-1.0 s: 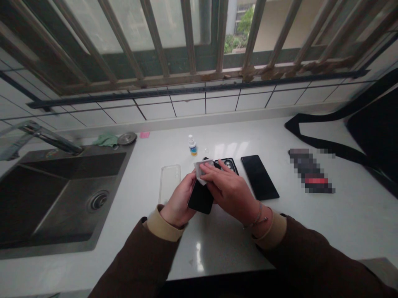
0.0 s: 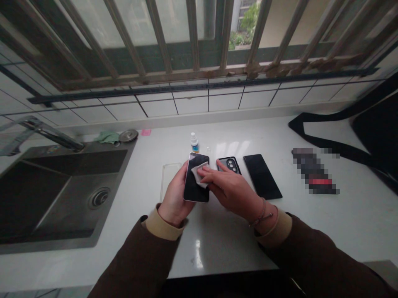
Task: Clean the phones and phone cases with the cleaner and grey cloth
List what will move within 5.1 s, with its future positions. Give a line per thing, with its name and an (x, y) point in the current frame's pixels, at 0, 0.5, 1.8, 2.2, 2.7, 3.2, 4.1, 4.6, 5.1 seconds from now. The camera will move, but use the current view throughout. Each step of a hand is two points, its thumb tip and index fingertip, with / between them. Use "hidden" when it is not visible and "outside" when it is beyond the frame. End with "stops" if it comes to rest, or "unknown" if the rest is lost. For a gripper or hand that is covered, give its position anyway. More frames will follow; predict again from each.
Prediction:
black-screen smartphone with light edges: (197, 178) (195, 177) (195, 176) (206, 192) (202, 184) (204, 183) (195, 172) (187, 170) (183, 166)
small grey cloth: (200, 174) (201, 172) (203, 169) (212, 160) (218, 159) (217, 158) (211, 171) (204, 177) (209, 179)
left hand: (190, 162)/(204, 160) (189, 165)/(204, 162) (190, 163)/(203, 161) (203, 169)/(222, 181) (195, 166)/(218, 176) (199, 166)/(214, 168) (182, 160)/(198, 158) (175, 156)/(177, 146) (177, 159)/(172, 149)
right hand: (209, 183)/(201, 184) (212, 179)/(202, 180) (212, 179)/(201, 178) (220, 169)/(209, 164) (222, 164)/(217, 157) (220, 163)/(217, 159) (212, 173)/(209, 174) (208, 177)/(206, 178) (210, 172)/(207, 174)

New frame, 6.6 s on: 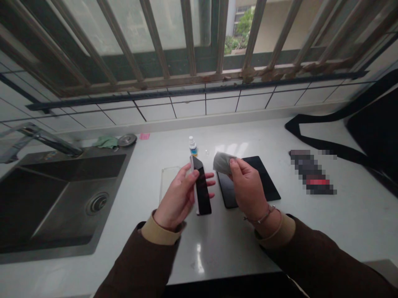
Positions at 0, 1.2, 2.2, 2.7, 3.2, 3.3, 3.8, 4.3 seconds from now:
black-screen smartphone with light edges: (201, 186) (209, 203) (190, 180) (162, 181) (162, 188) (164, 188) (166, 187) (174, 180)
small grey cloth: hidden (202, 184) (190, 197) (197, 192) (198, 192) (198, 192) (198, 191) (209, 181)
clear phone case: (168, 181) (168, 181) (168, 181) (168, 181) (168, 181) (168, 181) (168, 181) (184, 178)
left hand: (198, 170)/(198, 164) (196, 170)/(215, 175) (182, 166)/(195, 167) (159, 165)/(173, 163) (161, 173)/(165, 176) (162, 173)/(166, 177) (168, 172)/(160, 175) (187, 181)/(161, 170)

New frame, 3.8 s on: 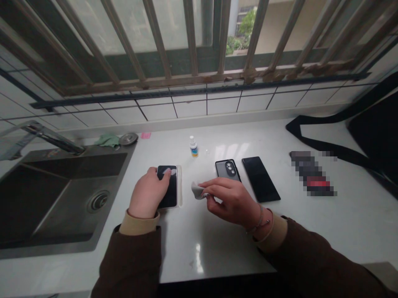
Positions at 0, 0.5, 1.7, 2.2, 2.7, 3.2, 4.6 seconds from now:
black-screen smartphone with light edges: (167, 186) (175, 179) (178, 171) (181, 169) stops
small grey cloth: (198, 190) (209, 180) (223, 169) (222, 168) (218, 162) (207, 171) (213, 170)
black-rimmed translucent phone case: (228, 171) (228, 171) (222, 185) (226, 187) (217, 184) (213, 197) (192, 193)
clear phone case: (179, 187) (185, 178) hidden hidden hidden hidden hidden
left hand: (169, 171)/(161, 174) (188, 180)/(162, 169) (204, 175)/(204, 171) (209, 180)/(206, 167) (210, 182)/(199, 156) (192, 170)/(212, 165) (188, 167)/(200, 167)
right hand: (209, 196)/(201, 198) (211, 181)/(212, 187) (226, 170)/(228, 174) (227, 166)/(225, 173) (225, 159)/(217, 162) (214, 168)/(206, 172) (218, 163)/(213, 167)

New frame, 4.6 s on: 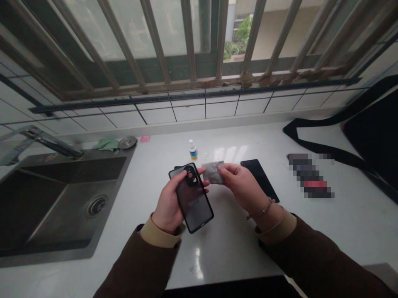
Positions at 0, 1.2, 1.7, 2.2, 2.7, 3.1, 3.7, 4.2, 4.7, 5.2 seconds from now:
small grey cloth: (213, 173) (206, 170) (198, 185) (192, 198) (188, 226) (195, 206) (219, 168) (197, 185) (194, 188) (191, 191)
black-rimmed translucent phone case: (192, 197) (207, 211) (209, 219) (201, 211) (189, 200) (190, 202) (199, 212) (201, 215) (197, 209) (197, 205)
left hand: (188, 171)/(200, 170) (185, 170)/(212, 175) (190, 171)/(212, 175) (179, 170)/(206, 174) (175, 168)/(201, 171) (197, 176)/(204, 173) (189, 171)/(213, 181) (190, 173)/(209, 180) (187, 173)/(208, 179) (183, 172)/(206, 179)
right hand: (217, 166)/(212, 170) (215, 180)/(208, 174) (204, 194)/(193, 191) (199, 208)/(193, 210) (195, 228)/(190, 229) (199, 197)/(195, 202) (220, 171)/(216, 160) (202, 200)/(189, 198) (199, 208)/(186, 207) (199, 214)/(186, 212)

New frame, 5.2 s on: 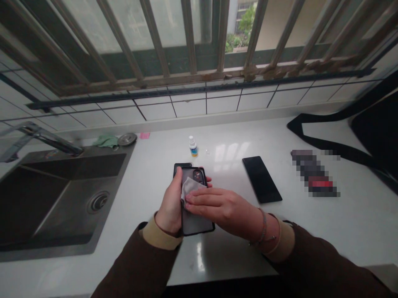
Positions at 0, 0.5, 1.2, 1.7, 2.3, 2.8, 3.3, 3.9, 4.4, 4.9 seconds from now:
small grey cloth: (190, 190) (217, 170) (196, 180) (198, 181) (210, 179) (195, 181) (187, 222) (188, 208) (192, 217) (207, 171)
black-rimmed translucent phone case: (197, 203) (189, 194) (196, 198) (199, 202) (193, 195) (199, 201) (189, 192) (190, 191) (183, 191) (188, 194)
left hand: (183, 169)/(206, 177) (173, 164)/(197, 166) (180, 167)/(203, 168) (184, 166)/(205, 170) (175, 165)/(199, 166) (183, 166)/(206, 170) (173, 165)/(197, 167) (172, 165)/(196, 167) (164, 164)/(190, 164) (172, 164)/(196, 166)
right hand: (199, 213)/(185, 211) (223, 167)/(220, 160) (201, 196)/(196, 185) (202, 193)/(197, 194) (217, 172)/(213, 176) (206, 189)/(199, 187) (197, 221)/(191, 224) (195, 213)/(188, 219) (198, 214)/(195, 220) (216, 178)/(210, 175)

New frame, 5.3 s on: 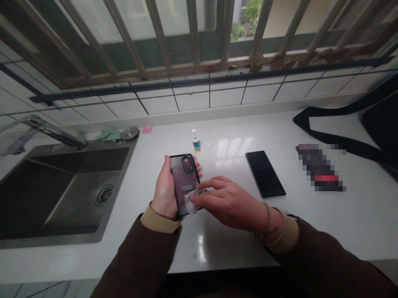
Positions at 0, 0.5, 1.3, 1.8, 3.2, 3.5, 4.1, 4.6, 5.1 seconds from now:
small grey cloth: (193, 201) (195, 189) (192, 191) (197, 191) (205, 171) (202, 176) (208, 167) (214, 159) (206, 171)
black-rimmed translucent phone case: (187, 184) (188, 185) (183, 181) (183, 180) (207, 199) (202, 191) (200, 218) (203, 202) (193, 184)
left hand: (170, 158)/(195, 159) (171, 156)/(197, 157) (157, 157)/(185, 153) (156, 157)/(184, 153) (193, 160)/(211, 161) (183, 157)/(201, 158) (204, 167)/(226, 193) (200, 164)/(212, 171) (170, 158)/(182, 159)
right hand: (204, 202)/(195, 204) (205, 196)/(196, 197) (204, 197)/(194, 197) (206, 195)/(199, 197) (215, 177)/(204, 174) (209, 182)/(201, 181) (217, 167)/(215, 169) (218, 163)/(217, 166) (208, 175)/(207, 178)

